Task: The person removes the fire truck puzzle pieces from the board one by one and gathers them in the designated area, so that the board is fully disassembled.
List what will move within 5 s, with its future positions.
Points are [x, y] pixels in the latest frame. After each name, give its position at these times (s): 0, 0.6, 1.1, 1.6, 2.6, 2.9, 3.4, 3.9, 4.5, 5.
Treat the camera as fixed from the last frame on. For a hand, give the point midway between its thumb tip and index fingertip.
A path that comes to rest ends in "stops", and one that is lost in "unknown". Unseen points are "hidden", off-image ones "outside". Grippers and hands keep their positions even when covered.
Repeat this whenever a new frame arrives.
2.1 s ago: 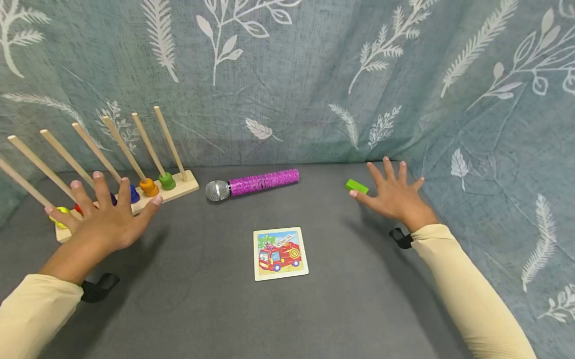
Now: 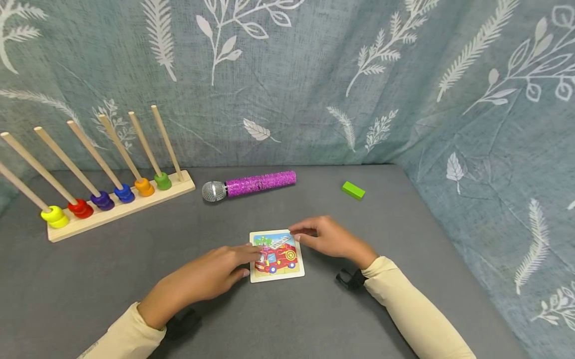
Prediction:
puzzle corner piece with green tree: [261, 240] [261, 240] [261, 240] [261, 240] [261, 240] [261, 240] [259, 240] [262, 239] [275, 228] [291, 221]
left hand: [246, 264] [256, 271] stops
right hand: [281, 233] [273, 231] [269, 232] [260, 234] [250, 233] [251, 232] [251, 231] [254, 230] [266, 221] [282, 212]

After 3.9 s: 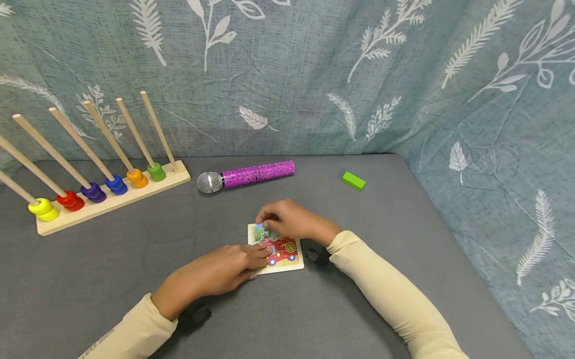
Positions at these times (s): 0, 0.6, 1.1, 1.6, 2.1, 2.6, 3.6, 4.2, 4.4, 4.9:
puzzle corner piece with green tree: [260, 232] [274, 222] [290, 214] [302, 205] [308, 203] [309, 200] hidden hidden hidden [310, 200]
right hand: [252, 223] [265, 214] [281, 205] [292, 198] [298, 195] [300, 193] [291, 200] [276, 215] [271, 218] [261, 224]

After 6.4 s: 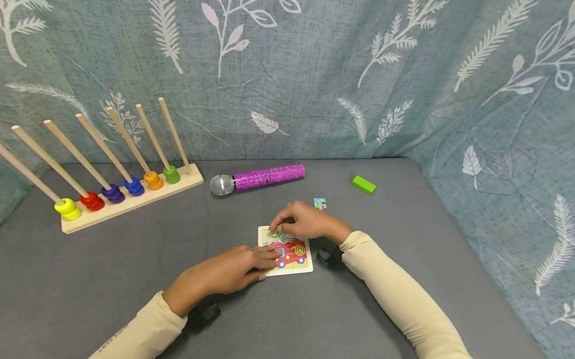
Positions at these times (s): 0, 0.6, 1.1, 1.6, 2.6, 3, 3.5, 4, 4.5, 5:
puzzle edge piece with sky and leaves: [280, 235] [281, 234] [283, 232] [281, 234] [282, 231] [283, 232] [285, 230] [300, 219] [322, 205] [337, 202]
right hand: [264, 228] [268, 226] [270, 223] [270, 228] [273, 227] [274, 227] [274, 225] [289, 212] [312, 200] [324, 197]

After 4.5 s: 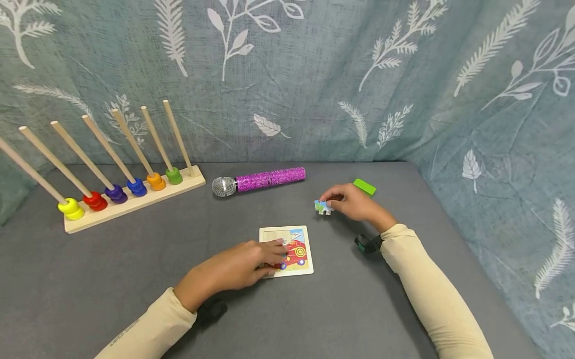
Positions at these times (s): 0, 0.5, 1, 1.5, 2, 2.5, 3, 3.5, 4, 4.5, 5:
puzzle edge piece with sky and leaves: [323, 207] [337, 205] stops
right hand: [313, 202] [325, 199] [324, 199] [325, 200] [325, 198] [315, 195] [305, 207] [295, 216] [285, 229] [280, 233] [277, 232]

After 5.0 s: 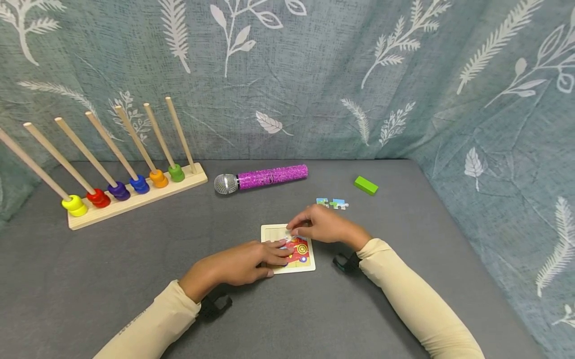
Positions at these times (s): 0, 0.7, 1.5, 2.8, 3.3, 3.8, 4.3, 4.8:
puzzle corner piece with sky and ladder: hidden [299, 231] [298, 231] [317, 222] [333, 218] [346, 212] [356, 205] [355, 206]
right hand: [279, 230] [283, 221] [286, 228] [303, 216] [319, 210] [333, 204] [342, 198] [341, 200]

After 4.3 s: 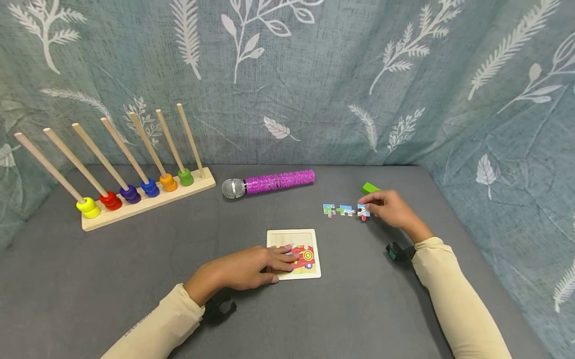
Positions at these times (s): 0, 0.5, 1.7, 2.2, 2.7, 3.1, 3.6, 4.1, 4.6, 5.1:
left hand: [277, 269] [278, 269] [278, 268] [278, 269] [273, 258] [265, 251] stops
right hand: [349, 204] [348, 206] [349, 204] [333, 203] [321, 212] [311, 221] [296, 234] [283, 240] [275, 242] [273, 245]

